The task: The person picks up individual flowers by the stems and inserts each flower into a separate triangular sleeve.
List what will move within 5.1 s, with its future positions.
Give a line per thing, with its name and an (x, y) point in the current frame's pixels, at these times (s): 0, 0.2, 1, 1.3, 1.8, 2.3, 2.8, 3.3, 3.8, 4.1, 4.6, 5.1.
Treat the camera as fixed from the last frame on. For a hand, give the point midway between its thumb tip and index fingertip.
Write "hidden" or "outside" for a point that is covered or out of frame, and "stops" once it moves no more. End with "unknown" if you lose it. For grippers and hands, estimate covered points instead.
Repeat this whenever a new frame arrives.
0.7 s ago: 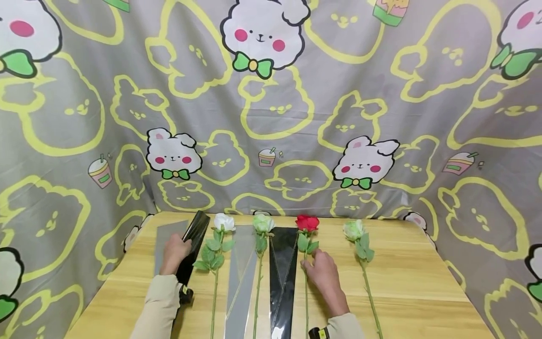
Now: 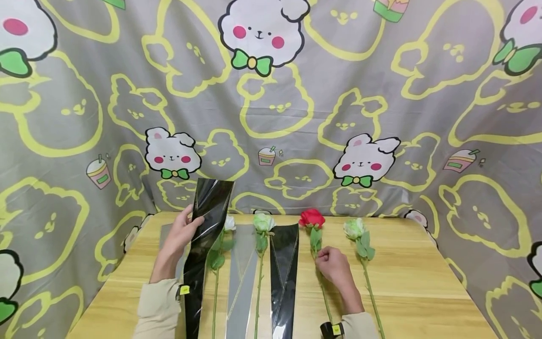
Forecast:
red rose: (317, 250) (320, 243) (327, 224) (327, 220) (329, 216) (326, 216) (332, 205) (350, 167) (355, 148) (330, 161) (300, 184) (286, 199)
black triangular sleeve: (202, 247) (220, 244) (244, 252) (252, 254) (253, 258) (250, 261) (252, 263) (253, 265) (250, 266) (251, 266) (259, 267) (260, 266)
left hand: (200, 211) (215, 211) (242, 230) (252, 234) (253, 229) (249, 227) (256, 230) (259, 233) (261, 236) (265, 236) (274, 238) (272, 234)
right hand: (321, 261) (324, 254) (328, 236) (327, 231) (328, 228) (327, 225) (333, 213) (344, 178) (345, 154) (321, 171) (299, 188) (286, 202)

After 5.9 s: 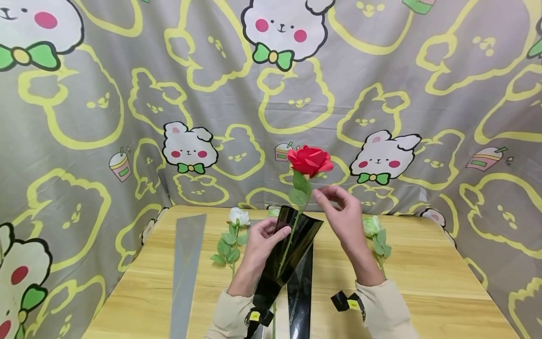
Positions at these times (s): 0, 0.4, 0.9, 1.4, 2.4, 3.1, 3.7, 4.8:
red rose: (300, 207) (303, 214) (302, 217) (310, 194) (315, 177) (305, 193) (306, 187) (308, 211)
black triangular sleeve: (281, 262) (283, 261) (286, 264) (297, 247) (302, 240) (301, 234) (303, 235) (304, 242)
left hand: (289, 229) (291, 232) (284, 224) (292, 210) (288, 199) (292, 191) (297, 185) (293, 186)
right hand: (313, 194) (316, 191) (311, 192) (319, 169) (318, 151) (307, 161) (306, 156) (315, 186)

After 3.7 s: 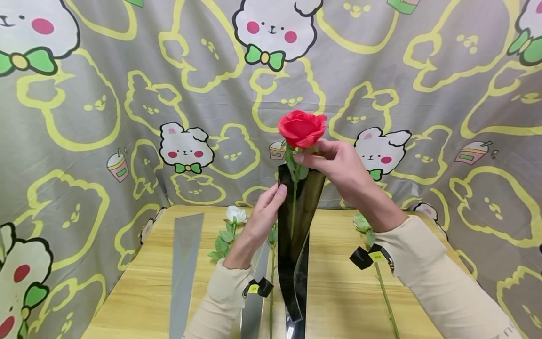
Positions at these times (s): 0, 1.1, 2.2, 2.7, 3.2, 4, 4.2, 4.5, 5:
red rose: (296, 183) (299, 206) (295, 204) (294, 203) (297, 202) (294, 197) stops
black triangular sleeve: (295, 229) (296, 236) (296, 231) (294, 228) (298, 226) (290, 218) (290, 218) (293, 215) (292, 208)
left hand: (288, 181) (284, 182) (278, 178) (274, 176) (272, 177) (268, 165) (268, 165) (268, 164) (270, 160)
right hand: (295, 152) (305, 182) (319, 173) (319, 174) (318, 173) (318, 164) (316, 164) (318, 161) (318, 156)

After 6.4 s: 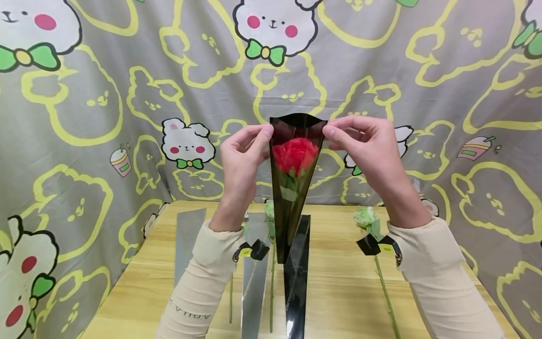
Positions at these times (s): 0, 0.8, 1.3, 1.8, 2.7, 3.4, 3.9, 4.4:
red rose: (293, 190) (308, 196) (308, 209) (317, 240) stops
black triangular sleeve: (292, 184) (309, 198) (311, 231) (317, 263) (321, 266) stops
pale green rose: (375, 251) (375, 251) (375, 251) (375, 251) (370, 248) (373, 240) (374, 239) (370, 233)
gray translucent triangular sleeve: (185, 250) (185, 250) (185, 250) (185, 250) (185, 250) (185, 250) (197, 251) (210, 244)
left hand: (272, 128) (302, 200) (307, 216) (319, 245) (299, 236) (198, 223) (187, 238) (190, 225)
right hand: (325, 130) (330, 130) (355, 161) (376, 232) (377, 260) (378, 249) (376, 249) (373, 246)

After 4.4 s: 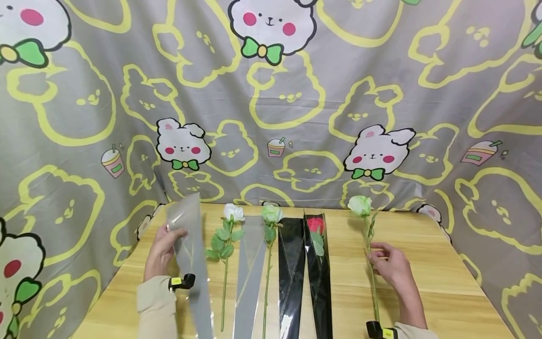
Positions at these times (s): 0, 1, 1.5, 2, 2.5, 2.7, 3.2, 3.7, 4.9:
pale green rose: (368, 242) (362, 228) (363, 208) (379, 168) (359, 162) (342, 169) (313, 185) (302, 188) (299, 189)
gray translucent triangular sleeve: (191, 256) (238, 253) (243, 257) (248, 258) (249, 258) (251, 258) (259, 261) (256, 259) (271, 257)
left hand: (184, 228) (230, 213) (253, 219) (266, 228) (273, 231) (277, 231) (281, 229) (276, 228) (288, 224)
right hand: (372, 253) (368, 240) (368, 217) (382, 179) (357, 175) (336, 184) (307, 202) (349, 171) (322, 165)

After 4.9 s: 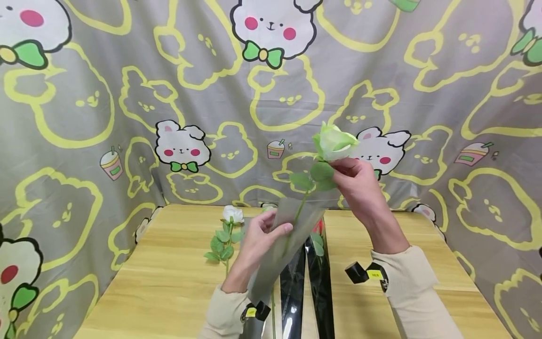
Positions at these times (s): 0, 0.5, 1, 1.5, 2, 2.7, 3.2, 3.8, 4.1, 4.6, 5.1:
pale green rose: (308, 188) (302, 183) (293, 194) (292, 202) (287, 200) (289, 202) (287, 205) (283, 205) (285, 210) stops
gray translucent triangular sleeve: (277, 256) (287, 245) (288, 241) (290, 243) (287, 243) (287, 243) (283, 242) (281, 242) (278, 242) (281, 237) (285, 236)
left hand: (290, 224) (285, 202) (287, 192) (287, 191) (274, 189) (275, 189) (279, 189) (272, 191) (271, 192) (275, 186) (275, 180)
right hand: (324, 166) (315, 160) (303, 171) (307, 176) (316, 183) (314, 177) (302, 181) (295, 179) (299, 184) stops

